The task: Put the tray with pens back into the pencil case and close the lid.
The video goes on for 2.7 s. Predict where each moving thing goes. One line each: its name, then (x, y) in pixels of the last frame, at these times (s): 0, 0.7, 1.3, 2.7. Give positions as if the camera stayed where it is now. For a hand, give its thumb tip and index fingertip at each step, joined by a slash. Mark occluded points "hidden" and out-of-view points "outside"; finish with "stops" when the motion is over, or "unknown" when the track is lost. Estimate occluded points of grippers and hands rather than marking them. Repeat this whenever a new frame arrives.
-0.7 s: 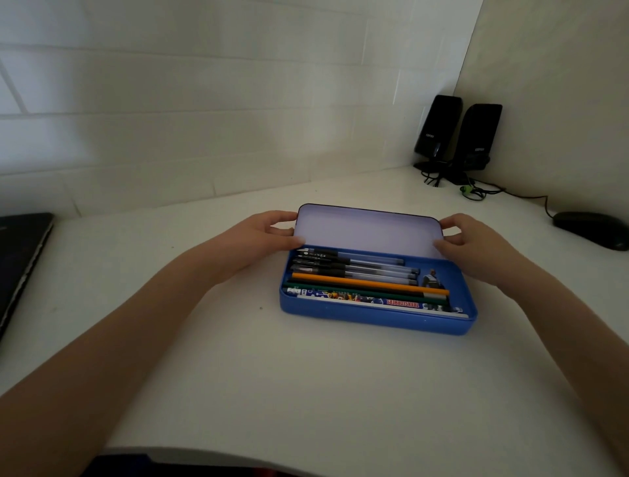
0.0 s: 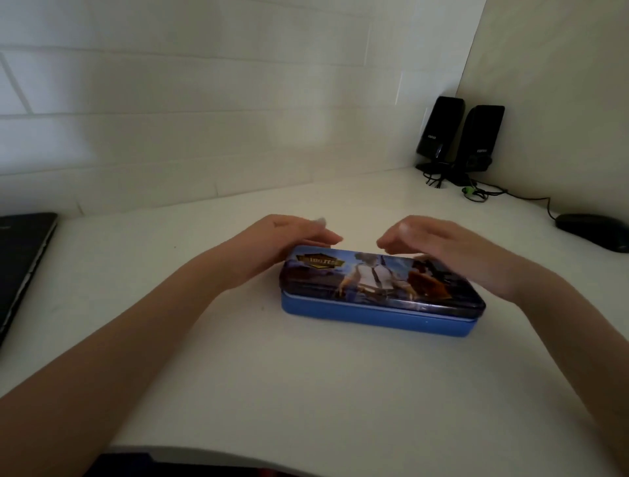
blue pencil case with illustrated lid: (380, 289) (373, 293) (378, 291) (142, 214)
left hand: (329, 227)/(341, 246) (341, 260)/(346, 230) (306, 256)/(313, 233) (94, 217)/(72, 191)
right hand: (394, 228)/(377, 248) (368, 254)/(368, 243) (468, 266)/(458, 256) (198, 196)/(207, 185)

